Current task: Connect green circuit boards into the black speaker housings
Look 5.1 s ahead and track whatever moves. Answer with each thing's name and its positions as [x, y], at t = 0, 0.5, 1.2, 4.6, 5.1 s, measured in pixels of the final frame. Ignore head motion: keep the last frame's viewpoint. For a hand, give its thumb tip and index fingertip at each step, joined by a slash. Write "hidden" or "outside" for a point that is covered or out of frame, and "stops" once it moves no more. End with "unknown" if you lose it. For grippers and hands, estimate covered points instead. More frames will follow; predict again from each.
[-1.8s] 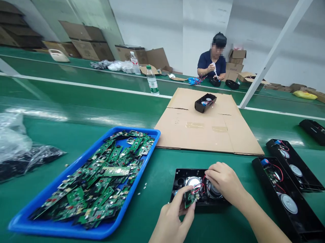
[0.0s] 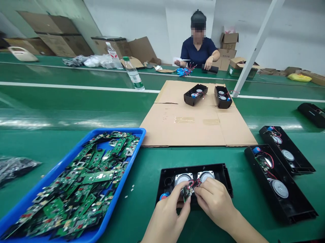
small green circuit board: [187, 192] [188, 192] [185, 203] hidden hidden
left hand: [187, 197]/[192, 184] [187, 196]/[192, 185] [187, 201]/[198, 195] [131, 145]/[131, 137] [116, 145]/[119, 142]
right hand: [198, 190]/[193, 195] [197, 191]/[193, 197] [195, 190]/[190, 189] unknown

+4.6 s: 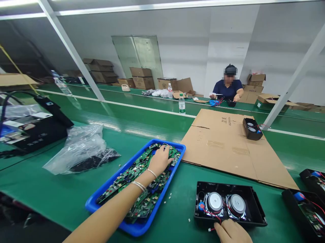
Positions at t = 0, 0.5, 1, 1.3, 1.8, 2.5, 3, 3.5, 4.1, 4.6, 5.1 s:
black speaker housing: [229, 205] [229, 205] [229, 205] [229, 205] [229, 205] [229, 205] [229, 205] [229, 205] [229, 205] [227, 221] [225, 215]
small green circuit board: hidden [162, 156] [192, 219] [192, 209] [197, 215] [200, 220] [202, 222] [204, 223] hidden hidden [209, 229]
left hand: [175, 158]/[176, 152] [171, 156]/[170, 154] [193, 225]/[195, 205] [198, 216]/[190, 206] [200, 220]/[202, 206] [201, 225]/[204, 211] [197, 231]/[200, 220] [200, 232]/[204, 222] unknown

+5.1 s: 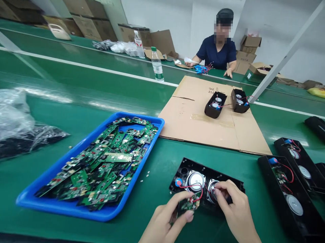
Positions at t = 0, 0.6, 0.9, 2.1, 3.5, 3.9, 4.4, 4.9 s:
small green circuit board: [189, 204] [202, 196] [202, 195] [199, 182] [198, 193] [195, 191] [197, 189] [197, 189]
left hand: [193, 208]/[197, 194] [201, 199]/[204, 188] [204, 196]/[207, 187] [199, 182]/[201, 172] [199, 194]/[205, 182] [194, 192]/[201, 183] [195, 189]/[201, 183] [196, 189]/[202, 183]
right hand: [217, 188]/[213, 192] [217, 196]/[216, 205] [214, 200]/[210, 207] [211, 194]/[207, 197] [211, 184]/[209, 189] [210, 188]/[207, 192] [215, 182]/[210, 188] [212, 188]/[204, 192]

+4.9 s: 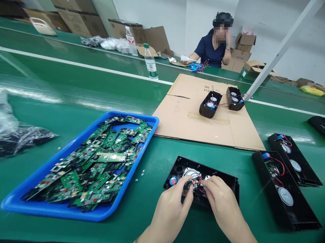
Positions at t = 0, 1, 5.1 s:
left hand: [190, 185]/[196, 179] [190, 190]/[201, 182] [126, 133]/[125, 132]
right hand: [207, 184]/[199, 188] [203, 184]/[198, 188] [214, 189]/[205, 193]

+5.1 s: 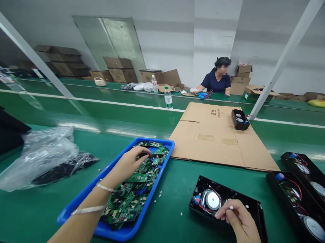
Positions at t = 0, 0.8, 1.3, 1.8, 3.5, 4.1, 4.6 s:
small green circuit board: [146, 155] [196, 224] [197, 231] [193, 239] [207, 238] [208, 213] [209, 212]
left hand: [150, 157]/[150, 156] [197, 223]/[195, 214] [196, 233]/[195, 217] [192, 220]/[200, 225] outside/[209, 223] [210, 219]/[206, 211] [210, 216]/[210, 209]
right hand: [227, 208]/[218, 214] [217, 225]/[207, 235] [211, 219]/[211, 228] [206, 226]/[202, 233] [245, 204]/[242, 204] [226, 205]/[221, 202] [223, 207]/[216, 209]

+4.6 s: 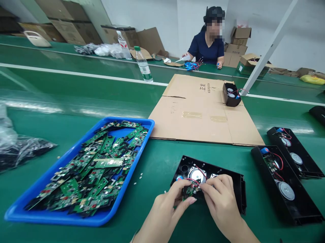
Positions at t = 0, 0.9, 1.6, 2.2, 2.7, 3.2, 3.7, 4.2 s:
small green circuit board: [191, 191] [192, 192] [191, 197] [188, 191] [191, 187] [194, 191] [193, 194] [191, 198]
left hand: [192, 195]/[192, 187] [196, 197]/[195, 189] [190, 198]/[197, 195] [187, 196]/[186, 190] [190, 192]/[189, 187] [192, 196]/[194, 190] [193, 197]/[194, 194] [192, 204]/[194, 202]
right hand: [206, 186]/[199, 188] [204, 190]/[198, 189] [202, 187]/[197, 188] [199, 183]/[198, 174] [205, 188]/[199, 188] [206, 186]/[202, 191] [205, 188]/[204, 194] [204, 192]/[198, 191]

